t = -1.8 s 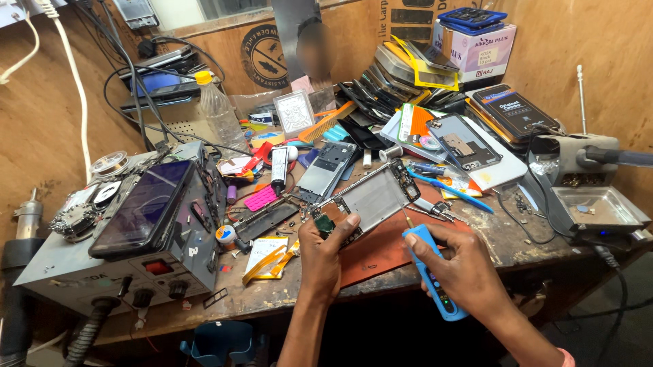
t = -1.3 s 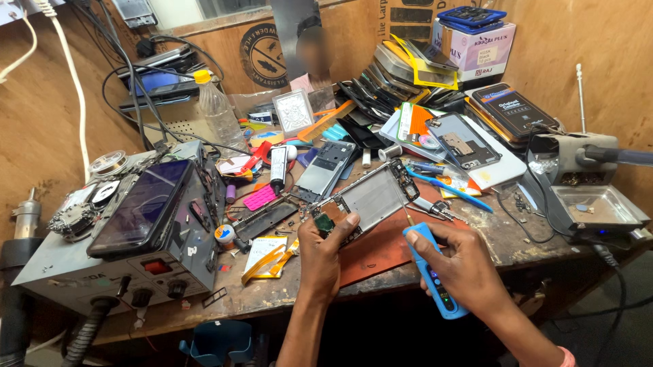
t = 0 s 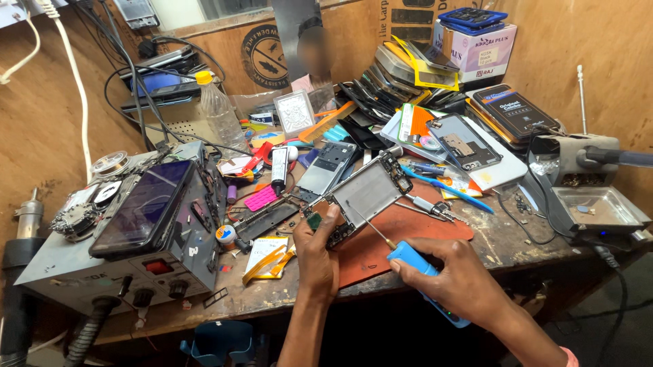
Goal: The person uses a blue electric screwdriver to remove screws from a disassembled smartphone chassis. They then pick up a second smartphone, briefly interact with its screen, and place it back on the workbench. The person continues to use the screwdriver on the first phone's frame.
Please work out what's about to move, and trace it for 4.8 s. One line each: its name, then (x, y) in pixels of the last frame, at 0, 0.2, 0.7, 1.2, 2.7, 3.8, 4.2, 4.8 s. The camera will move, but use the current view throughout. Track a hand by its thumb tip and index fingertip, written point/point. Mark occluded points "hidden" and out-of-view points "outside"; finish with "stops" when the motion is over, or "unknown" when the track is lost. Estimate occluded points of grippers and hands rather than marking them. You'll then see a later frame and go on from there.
disassembled smartphone chassis: (359, 198) (360, 198) (360, 198) (349, 191) (357, 214) (357, 229) stops
blue electric screwdriver: (425, 279) (425, 279) (425, 280) (426, 279) (441, 271) stops
black smartphone with glossy screen: (143, 208) (143, 208) (143, 208) (143, 208) (143, 208) (143, 208) (148, 199) (139, 171)
left hand: (330, 208)/(337, 210) (332, 209)/(337, 208) (332, 209)/(338, 209) (325, 208)/(330, 204) (331, 211)/(320, 197) (191, 200)/(110, 183) (183, 206)/(118, 187) (178, 184)/(105, 161)
right hand: (395, 267)/(397, 253) (393, 263)/(399, 257) (393, 264)/(397, 258) (396, 262)/(399, 250) (424, 233)/(414, 249) (421, 231)/(418, 253) (421, 229)/(417, 251) (422, 229)/(414, 249)

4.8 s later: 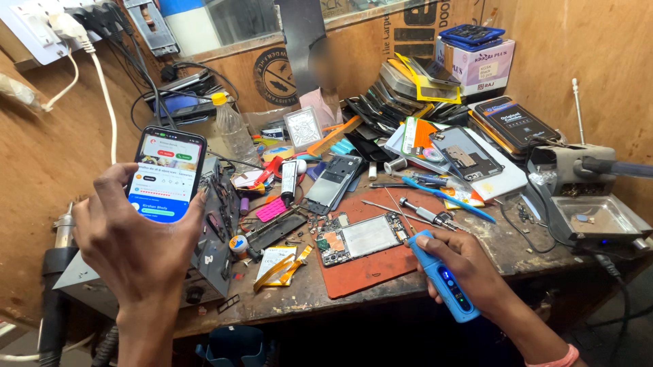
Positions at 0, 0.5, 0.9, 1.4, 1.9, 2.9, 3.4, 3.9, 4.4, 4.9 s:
black smartphone with glossy screen: (162, 186) (164, 193) (156, 190) (164, 218) (166, 219) (163, 227) stops
left hand: (195, 197)/(134, 177) (195, 204)/(132, 182) (194, 207)/(118, 191) (195, 222)/(129, 200) (218, 223)/(178, 196) (202, 215)/(152, 190) (107, 202)/(128, 213) (123, 238)/(131, 243) (134, 242)/(161, 234) (110, 241)/(133, 247)

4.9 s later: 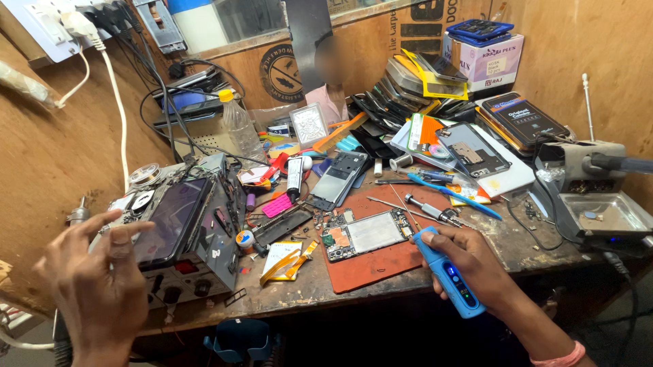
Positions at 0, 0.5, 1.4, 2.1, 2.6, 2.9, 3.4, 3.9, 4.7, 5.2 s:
blue electric screwdriver: (448, 272) (450, 272) (451, 275) (446, 274) (446, 268) (451, 268) (457, 236) (459, 244) (499, 236) (489, 242)
left hand: (120, 235)/(142, 241) (121, 237)/(147, 229) (372, 229)/(367, 220) (373, 197)/(382, 195) (379, 185)/(384, 183) (381, 180)/(389, 178) (365, 257)/(361, 252) (377, 273)/(370, 275) (309, 244)/(316, 246) (347, 330)/(345, 331)
right hand: (429, 234)/(425, 256) (430, 234)/(426, 257) (432, 240)/(423, 258) (423, 245)/(422, 265) (425, 238)/(425, 263) (432, 235)/(425, 252) (466, 250)/(444, 220) (470, 244)/(448, 228) (498, 227)/(496, 215) (483, 235)/(483, 222)

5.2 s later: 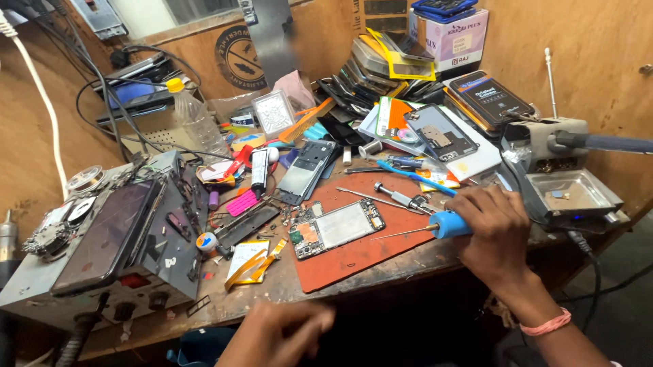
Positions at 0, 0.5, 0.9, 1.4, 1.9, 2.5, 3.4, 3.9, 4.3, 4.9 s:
disassembled smartphone chassis: (338, 227) (338, 227) (338, 227) (338, 227) (338, 227) (338, 227) (337, 224) (340, 220) (336, 217) (342, 206)
blue electric screwdriver: (456, 223) (437, 217) (439, 217) (442, 218) (442, 219) (441, 214) stops
left hand: (318, 322)/(317, 323) (309, 361)/(313, 340) (431, 228)/(414, 204) (432, 216)/(426, 207) (345, 188)/(337, 190) (321, 192)/(321, 185) (327, 252)/(308, 217) (330, 253)/(309, 198) (323, 225)/(313, 204) (329, 217)/(321, 204)
right hand: (450, 217)/(450, 204) (439, 212)/(428, 195) (431, 212)/(429, 191) (430, 205)/(433, 181) (431, 201)/(429, 187) (438, 210)/(431, 193) (440, 208)/(432, 195) (441, 208)/(434, 195) (439, 207)/(433, 194) (435, 203)/(437, 193)

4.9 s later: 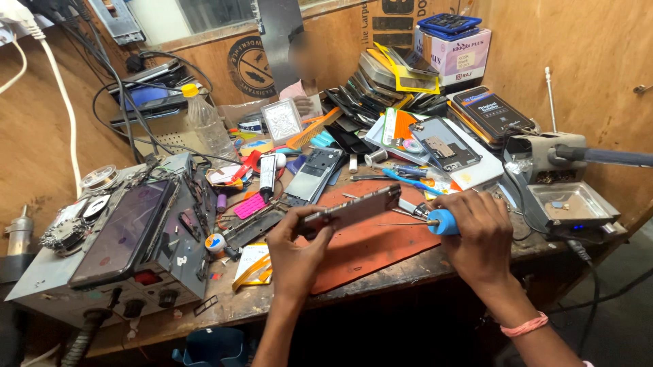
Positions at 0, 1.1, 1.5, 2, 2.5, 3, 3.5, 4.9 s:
disassembled smartphone chassis: (351, 212) (350, 220) (358, 220) (360, 199) (359, 207) (334, 195) (323, 196) (304, 195)
blue electric screwdriver: (446, 222) (414, 247) (419, 248) (432, 229) (430, 241) (430, 242) (429, 266) (390, 288)
left hand: (333, 224)/(325, 211) (335, 224)/(332, 210) (341, 233)/(338, 208) (329, 218)/(340, 205) (308, 197)/(351, 189) (295, 179)/(354, 167) (285, 179)/(344, 165) (265, 185)/(321, 165)
right hand: (437, 212)/(439, 202) (398, 243)/(397, 216) (405, 244)/(403, 222) (397, 231)/(408, 224) (393, 228)/(403, 220) (404, 208)/(406, 217) (389, 260)/(398, 250) (369, 285)/(388, 286)

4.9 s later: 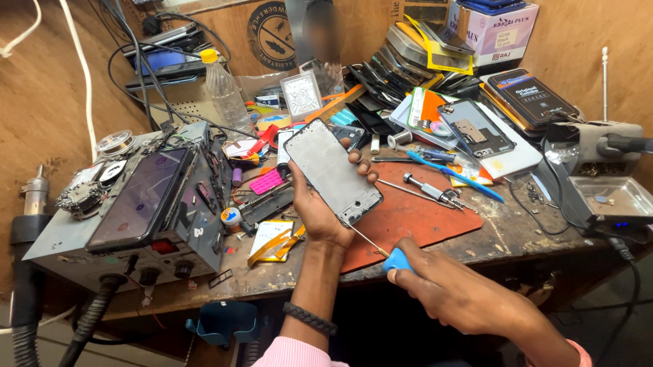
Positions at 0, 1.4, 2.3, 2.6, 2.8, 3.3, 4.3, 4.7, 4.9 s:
disassembled smartphone chassis: (333, 171) (352, 176) (359, 177) (365, 179) (366, 179) (367, 181) (382, 185) (388, 189) (389, 188)
left hand: (286, 160)/(346, 142) (306, 156)/(373, 149) (315, 156)/(384, 152) (323, 156)/(393, 154) (323, 156)/(393, 155) (325, 158)/(395, 157) (341, 157)/(414, 169) (349, 158)/(424, 172) (350, 159)/(424, 174)
right hand: (389, 270)/(408, 273) (385, 263)/(395, 271) (384, 261)/(394, 275) (386, 255)/(394, 269) (385, 254)/(390, 267) (382, 251)/(390, 265) (388, 238)/(387, 251) (392, 233)/(394, 243) (392, 233)/(391, 238)

